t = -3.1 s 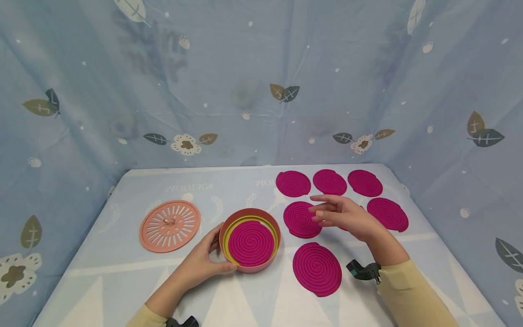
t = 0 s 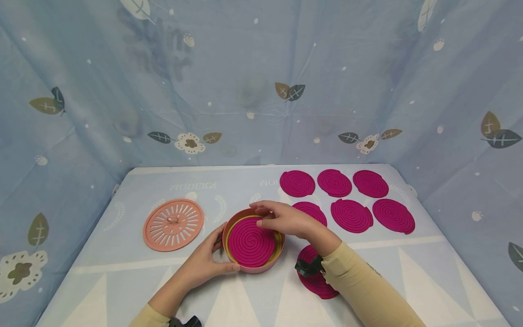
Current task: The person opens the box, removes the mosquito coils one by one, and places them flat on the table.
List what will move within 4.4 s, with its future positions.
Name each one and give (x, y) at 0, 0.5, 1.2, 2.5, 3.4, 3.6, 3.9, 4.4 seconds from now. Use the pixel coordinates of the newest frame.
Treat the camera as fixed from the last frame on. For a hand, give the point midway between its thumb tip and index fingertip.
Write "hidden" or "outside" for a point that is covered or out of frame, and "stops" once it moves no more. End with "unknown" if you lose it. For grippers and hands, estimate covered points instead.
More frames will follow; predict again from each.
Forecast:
magenta spiral mosquito coil: (252, 242) (253, 241) (254, 241) (257, 234) (289, 226) (297, 225) (308, 227) (325, 234)
right hand: (251, 216) (254, 217) (258, 222) (265, 217) (300, 213) (309, 213) (321, 216) (340, 224)

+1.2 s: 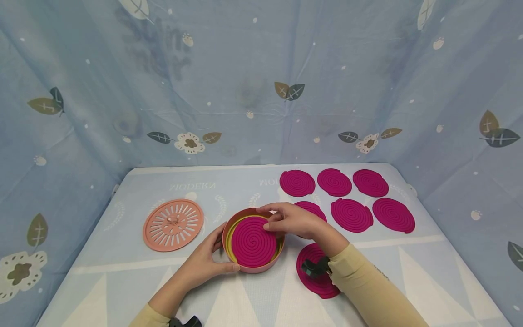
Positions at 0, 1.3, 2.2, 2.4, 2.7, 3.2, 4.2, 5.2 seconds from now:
magenta spiral mosquito coil: (254, 241) (257, 234) (289, 225) (297, 224) (308, 226) (325, 233) (360, 250) (372, 259)
right hand: (258, 222) (265, 217) (300, 212) (309, 213) (321, 215) (340, 223) (376, 242) (390, 254)

